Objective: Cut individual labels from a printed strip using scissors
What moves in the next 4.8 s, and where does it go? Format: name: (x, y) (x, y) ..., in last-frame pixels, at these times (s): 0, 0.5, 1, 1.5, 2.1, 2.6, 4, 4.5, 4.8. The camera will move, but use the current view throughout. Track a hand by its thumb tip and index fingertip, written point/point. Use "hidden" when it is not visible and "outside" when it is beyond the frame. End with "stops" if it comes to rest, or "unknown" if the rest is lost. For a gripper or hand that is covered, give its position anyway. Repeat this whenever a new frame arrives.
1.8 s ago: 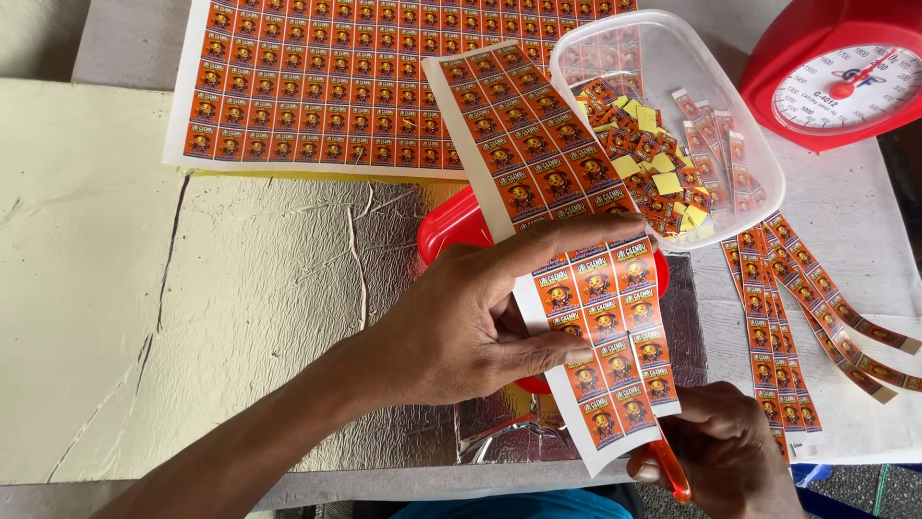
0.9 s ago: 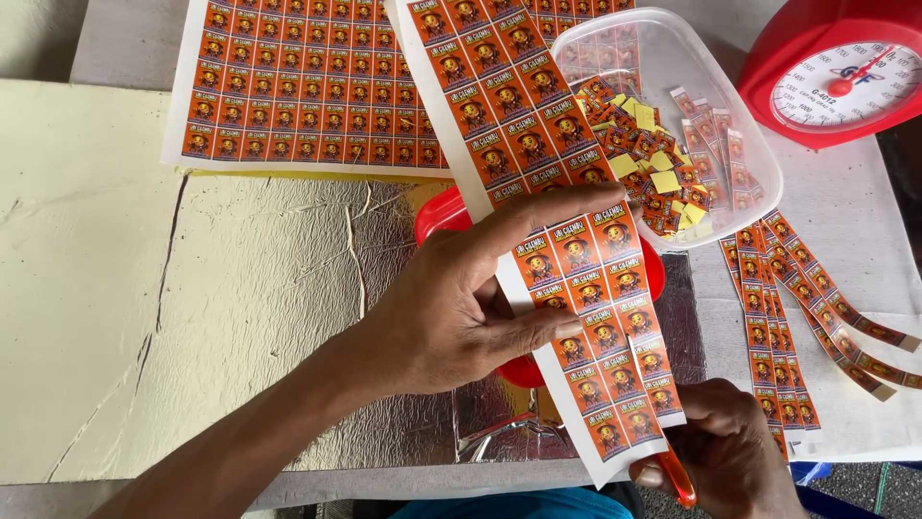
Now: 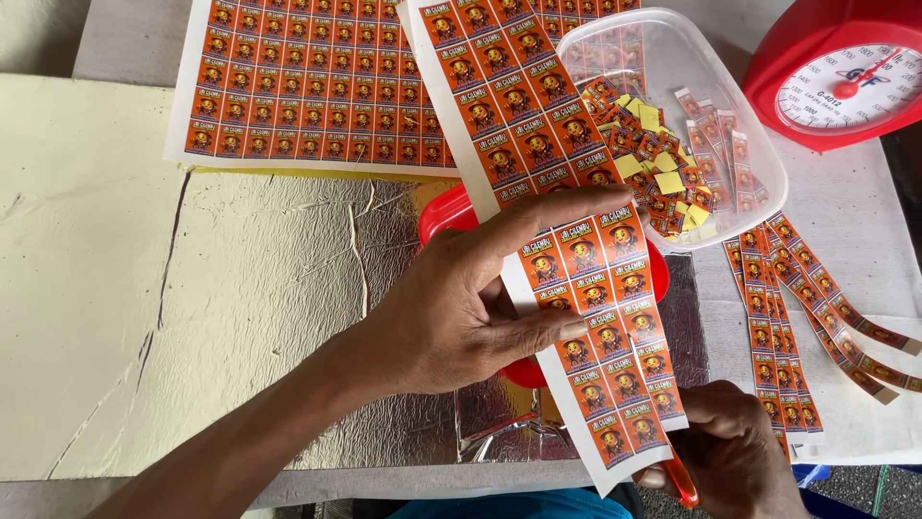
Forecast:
three-column orange label strip: (576, 254) (582, 260) (585, 265) (587, 267) (592, 271) (595, 278) (590, 274) (592, 279) (595, 284)
left hand: (581, 327)/(617, 201) (581, 327)/(621, 205) (583, 336)/(626, 216) (586, 340)/(627, 219) (588, 362)/(633, 223) (591, 368)/(639, 226) (577, 324)/(620, 202) (579, 326)/(623, 208) (584, 334)/(629, 213)
right hand: (624, 478)/(618, 416) (616, 456)/(611, 403) (614, 446)/(607, 403) (608, 453)/(601, 405) (611, 455)/(605, 410) (610, 445)/(596, 411) (613, 463)/(603, 411) (610, 460)/(597, 412) (617, 446)/(605, 409)

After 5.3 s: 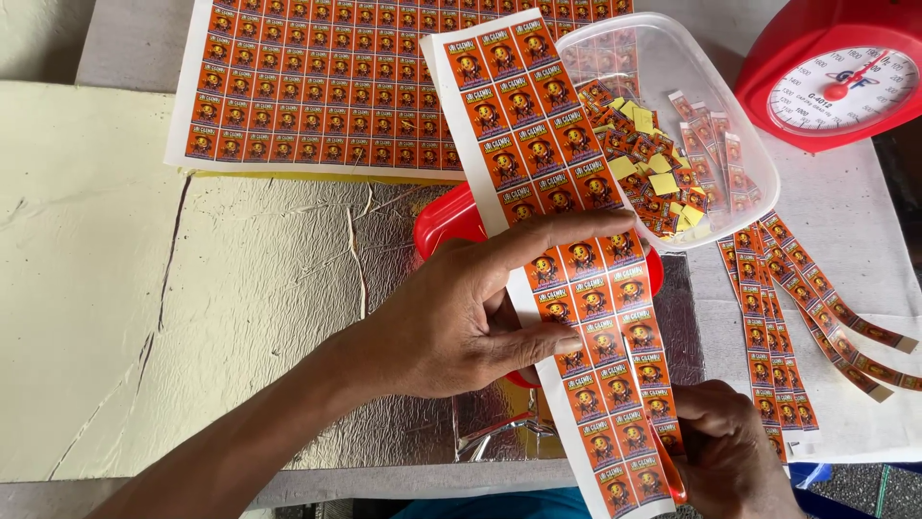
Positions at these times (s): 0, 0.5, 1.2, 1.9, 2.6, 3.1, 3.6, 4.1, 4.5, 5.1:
three-column orange label strip: (589, 291) (590, 292) (598, 302) (591, 294) (585, 291) (586, 297) (586, 300) (587, 303) (588, 306) (592, 310)
left hand: (576, 338)/(624, 225) (576, 345)/(624, 229) (582, 351)/(631, 241) (574, 339)/(626, 226) (569, 334)/(625, 225) (571, 344)/(622, 223) (575, 347)/(625, 221) (578, 350)/(627, 226) (578, 352)/(630, 230) (582, 357)/(633, 240)
right hand: (607, 444)/(598, 412) (607, 444)/(597, 405) (604, 447)/(589, 409) (622, 432)/(592, 399) (606, 427)/(582, 393) (594, 435)/(590, 410) (604, 426)/(597, 411) (600, 427)/(595, 415) (595, 427)/(584, 403) (593, 424)/(580, 400)

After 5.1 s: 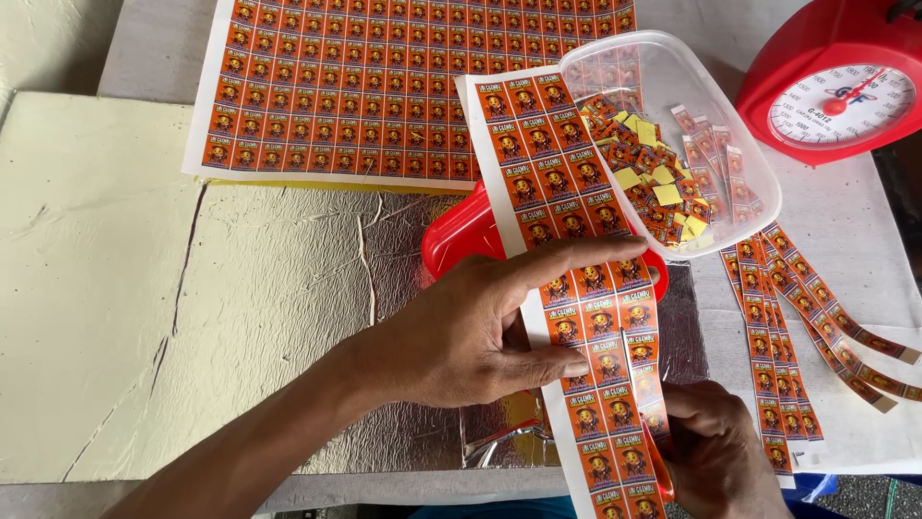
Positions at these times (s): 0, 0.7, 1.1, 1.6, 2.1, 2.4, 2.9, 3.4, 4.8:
left hand: (590, 365)/(640, 251) (592, 372)/(641, 255) (592, 373)/(639, 243) (579, 338)/(624, 221) (580, 349)/(623, 224) (583, 349)/(626, 218) (585, 356)/(628, 224) (585, 358)/(631, 230) (597, 372)/(638, 235)
right hand: (599, 433)/(585, 408) (598, 437)/(584, 413) (606, 436)/(600, 416) (604, 449)/(593, 415) (608, 441)/(596, 412) (611, 436)/(607, 417) (616, 435)/(609, 413) (602, 440)/(610, 436) (607, 435)/(596, 421)

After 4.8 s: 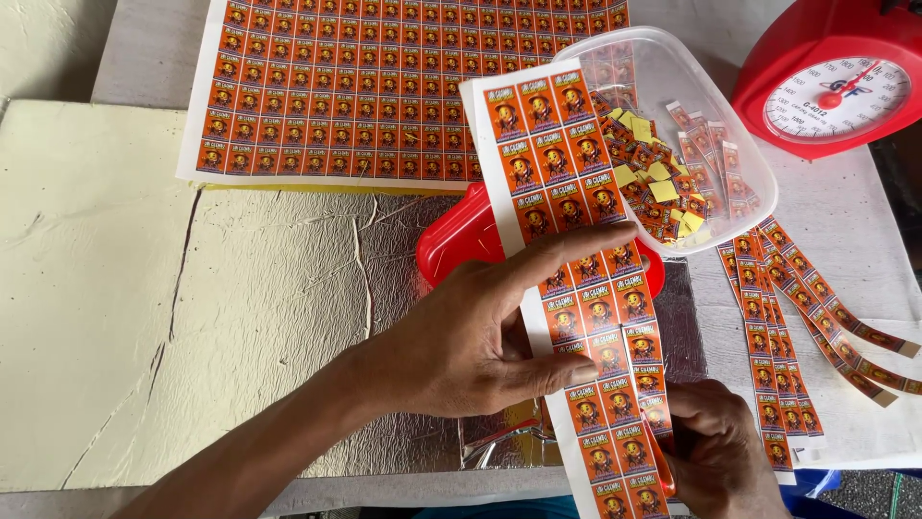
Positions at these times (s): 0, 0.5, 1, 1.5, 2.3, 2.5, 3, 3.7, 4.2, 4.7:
three-column orange label strip: (599, 320) (591, 318) (593, 319) (599, 327) (599, 334) (597, 322) (594, 322) (597, 331) (598, 334) (601, 340)
left hand: (591, 370)/(630, 233) (580, 345)/(619, 230) (581, 349)/(617, 231) (585, 356)/(627, 240) (586, 366)/(630, 246) (591, 345)/(621, 221) (580, 341)/(625, 234) (581, 353)/(627, 247) stops
right hand: (605, 433)/(594, 419) (605, 438)/(587, 415) (614, 429)/(598, 421) (603, 433)/(589, 416) (607, 431)/(608, 438) (603, 432)/(598, 424) (601, 432)/(589, 412) (605, 438)/(599, 425) (620, 439)/(620, 441) (610, 435)/(595, 426)

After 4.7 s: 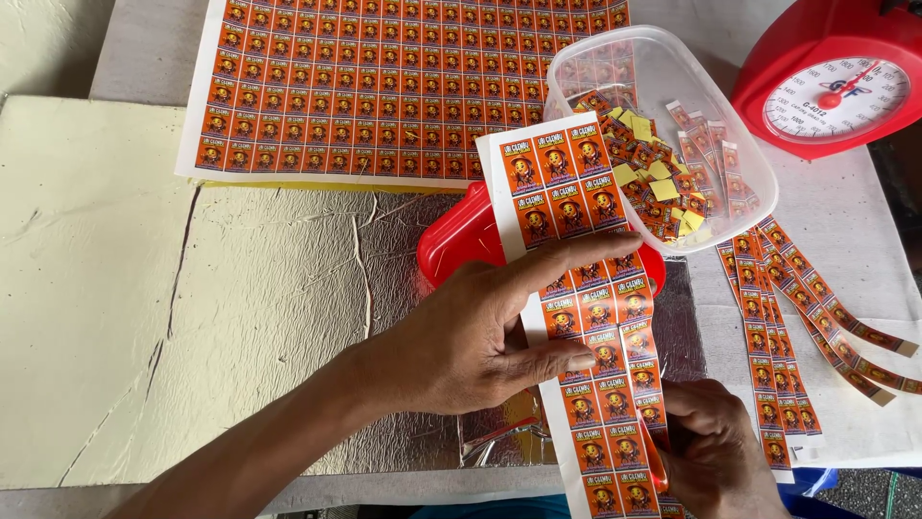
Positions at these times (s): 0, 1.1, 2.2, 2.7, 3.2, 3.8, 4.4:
three-column orange label strip: (602, 337) (607, 345) (605, 344) (607, 346) (608, 353) (609, 352) (612, 361)
left hand: (587, 355)/(631, 245) (587, 372)/(638, 260) (586, 350)/(632, 245) (588, 358)/(635, 254) (592, 364)/(641, 262) (589, 335)/(629, 236) (586, 347)/(634, 242)

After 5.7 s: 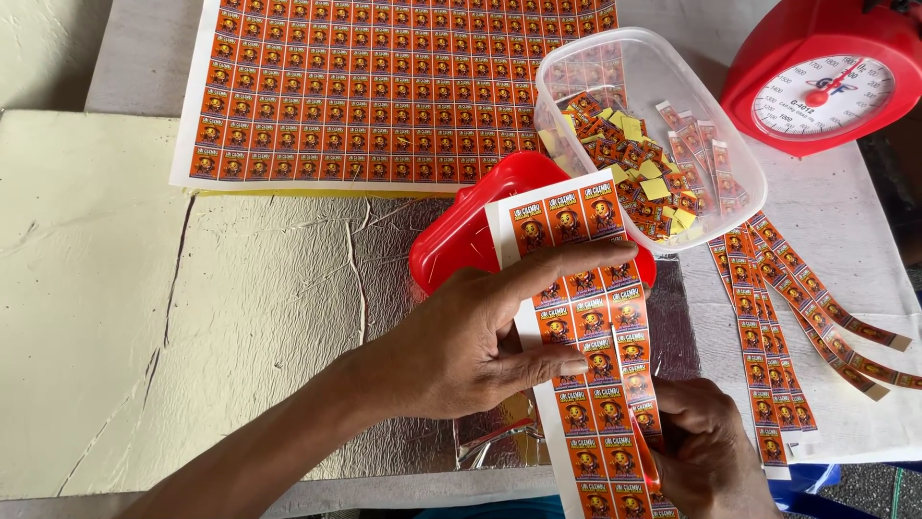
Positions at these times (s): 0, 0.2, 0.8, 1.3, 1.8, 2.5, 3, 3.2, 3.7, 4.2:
three-column orange label strip: (601, 368) (600, 369) (603, 376) (602, 376) (602, 381) (602, 387) (602, 392) (602, 393) (606, 399) (610, 395)
left hand: (577, 360)/(622, 259) (574, 362)/(622, 261) (573, 344)/(613, 238) (576, 345)/(614, 237) (573, 351)/(615, 244) (576, 360)/(619, 256) (580, 364)/(624, 265) (578, 363)/(626, 265) (580, 373)/(633, 271) (574, 346)/(620, 240)

